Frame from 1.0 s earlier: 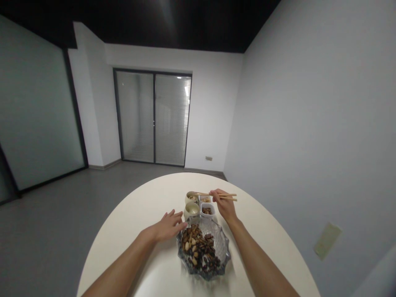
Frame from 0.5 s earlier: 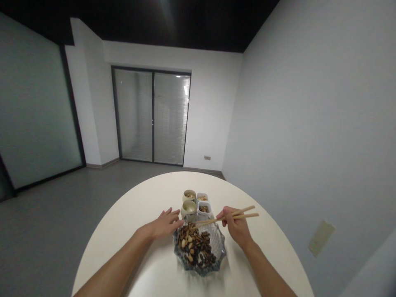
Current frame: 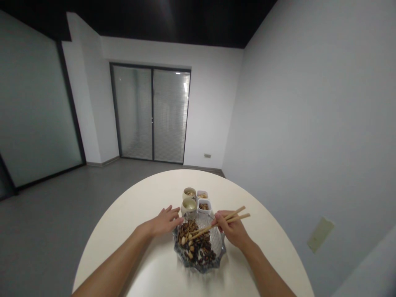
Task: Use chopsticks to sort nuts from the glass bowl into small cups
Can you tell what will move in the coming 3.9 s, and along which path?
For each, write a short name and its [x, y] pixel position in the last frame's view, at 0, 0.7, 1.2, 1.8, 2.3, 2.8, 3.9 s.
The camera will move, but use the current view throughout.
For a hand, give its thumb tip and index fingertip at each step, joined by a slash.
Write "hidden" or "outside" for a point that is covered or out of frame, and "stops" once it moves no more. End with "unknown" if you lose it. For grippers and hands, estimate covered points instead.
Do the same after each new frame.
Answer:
pair of wooden chopsticks: [219, 224] [216, 225] [215, 226] [221, 222] [227, 215] [227, 215] [208, 185]
right hand: [215, 213]/[212, 227] [212, 216]/[209, 229] [211, 217]/[208, 229] [216, 212]/[212, 225] [223, 207]/[220, 216] [222, 207]/[219, 217] [204, 180]/[203, 190]

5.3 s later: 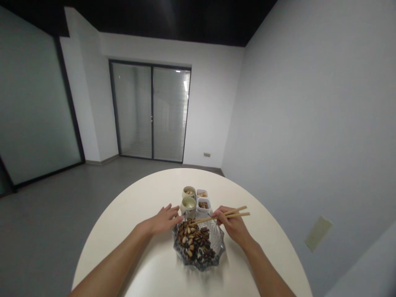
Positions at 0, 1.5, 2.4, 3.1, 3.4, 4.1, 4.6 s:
pair of wooden chopsticks: [220, 217] [233, 209] [222, 217] [215, 225] [220, 217] [223, 214] [223, 214]
right hand: [215, 209]/[213, 220] [227, 201]/[225, 213] [218, 210]/[211, 219] [210, 216]/[208, 227] [216, 208]/[212, 218] [218, 205]/[214, 215] [220, 204]/[215, 215]

